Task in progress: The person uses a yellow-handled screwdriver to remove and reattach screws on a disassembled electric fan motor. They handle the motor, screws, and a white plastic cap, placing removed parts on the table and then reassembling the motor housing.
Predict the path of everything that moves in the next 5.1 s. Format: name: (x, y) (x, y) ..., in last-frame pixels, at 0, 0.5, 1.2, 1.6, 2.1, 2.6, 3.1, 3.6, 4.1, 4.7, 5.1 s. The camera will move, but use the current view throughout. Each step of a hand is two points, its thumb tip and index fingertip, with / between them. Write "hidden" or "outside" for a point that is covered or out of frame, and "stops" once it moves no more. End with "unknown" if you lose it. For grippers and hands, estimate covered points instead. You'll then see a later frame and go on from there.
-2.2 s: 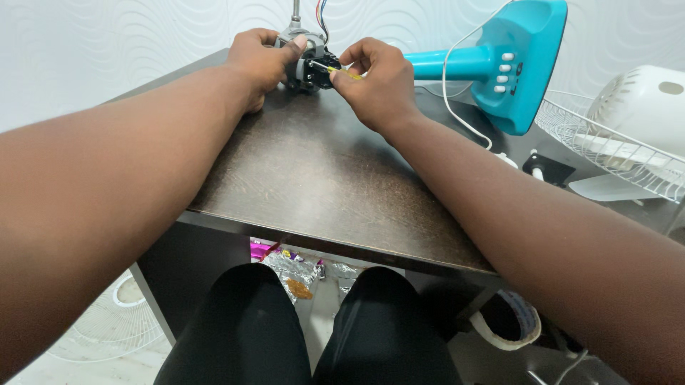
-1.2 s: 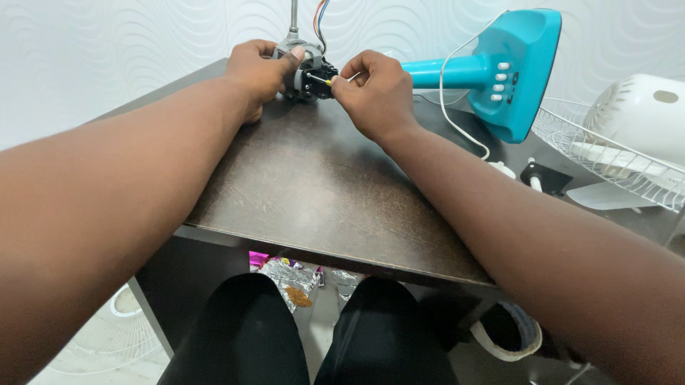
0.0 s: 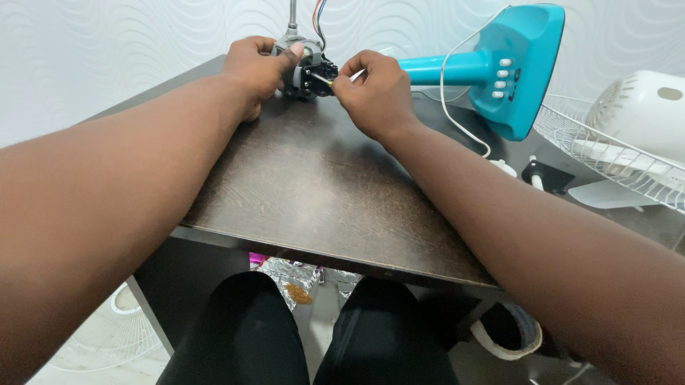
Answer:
yellow-handled screwdriver: (337, 86) (334, 95) (337, 93) (336, 95) (335, 96) (335, 98) (333, 101) (334, 101) (337, 98) (334, 102) (330, 103)
right hand: (342, 82)/(345, 82) (333, 91)/(341, 89) (325, 95)/(342, 93) (326, 94)/(342, 98) (338, 94)/(338, 95) (334, 92)/(339, 106) (332, 95)/(338, 104) (331, 97)/(338, 106) (326, 101)/(337, 91) (331, 92)/(342, 113) (324, 100)/(339, 105)

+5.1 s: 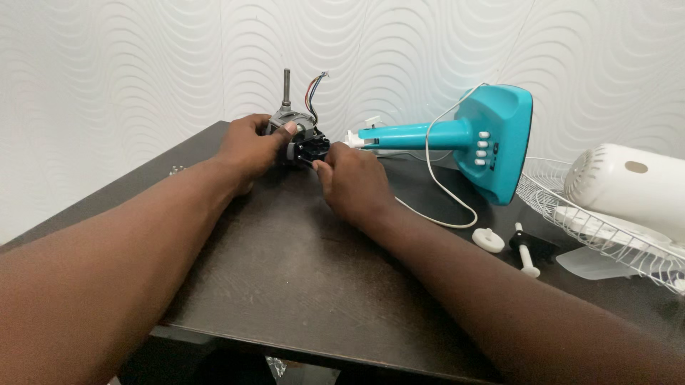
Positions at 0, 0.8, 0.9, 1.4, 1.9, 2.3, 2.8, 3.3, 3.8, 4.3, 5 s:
yellow-handled screwdriver: (322, 168) (327, 168) (327, 168) (324, 166) (326, 167) (330, 149) (321, 147) (318, 145) (318, 148) (316, 149) (312, 148)
left hand: (292, 126)/(281, 130) (293, 124)/(278, 129) (294, 124)/(277, 129) (294, 125)/(278, 128) (295, 123)/(282, 128) (295, 124)/(281, 128) (306, 131)/(285, 132) (308, 130)/(287, 130) (308, 131)/(284, 135) stops
right hand: (316, 165)/(330, 169) (327, 156)/(330, 170) (328, 156)/(327, 177) (318, 175)/(331, 170) (325, 167)/(336, 172) (320, 157)/(335, 160) (315, 150)/(322, 147) (315, 150)/(322, 142) (317, 154)/(322, 148) (313, 157)/(321, 148) (314, 162)/(319, 147)

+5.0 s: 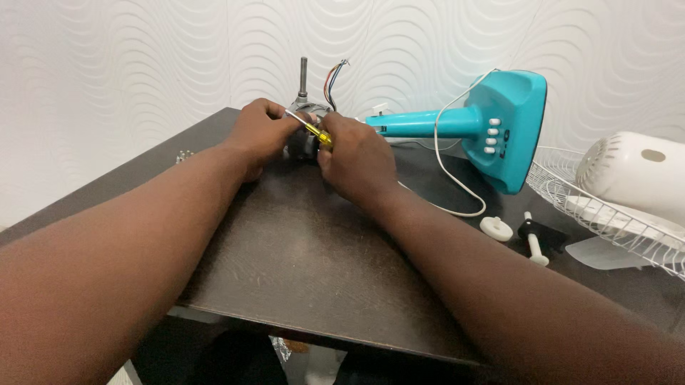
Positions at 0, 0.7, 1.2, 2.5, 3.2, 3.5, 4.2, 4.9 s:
yellow-handled screwdriver: (320, 135) (321, 135) (322, 136) (319, 135) (321, 135) (321, 136) (324, 133) (334, 125)
left hand: (310, 117)/(290, 122) (313, 117)/(291, 123) (310, 117)/(290, 122) (310, 117)/(290, 121) (309, 117)/(289, 122) (309, 117)/(289, 121) (312, 117)/(290, 119) (312, 130)/(311, 121)
right hand: (321, 149)/(327, 134) (321, 145)/(329, 134) (319, 151)/(332, 137) (320, 150)/(330, 141) (321, 147)/(331, 135) (317, 149)/(332, 140) (319, 144)/(330, 133) (320, 134)/(331, 124)

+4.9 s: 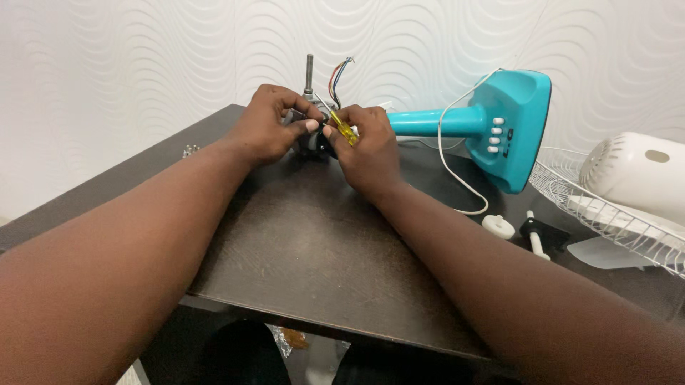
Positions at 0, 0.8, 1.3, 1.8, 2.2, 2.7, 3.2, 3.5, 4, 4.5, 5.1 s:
small silver screw: (323, 121) (292, 109) (170, 155) (174, 162) stops
left hand: (316, 126)/(315, 118) (287, 106)/(284, 110) (162, 153)/(146, 142) (164, 155)/(155, 146) (167, 161)/(158, 160) (172, 161)/(159, 160) (169, 162)/(159, 161) (167, 162)/(159, 162) (295, 149)/(277, 117) (320, 150)/(287, 107) (313, 135)/(282, 94)

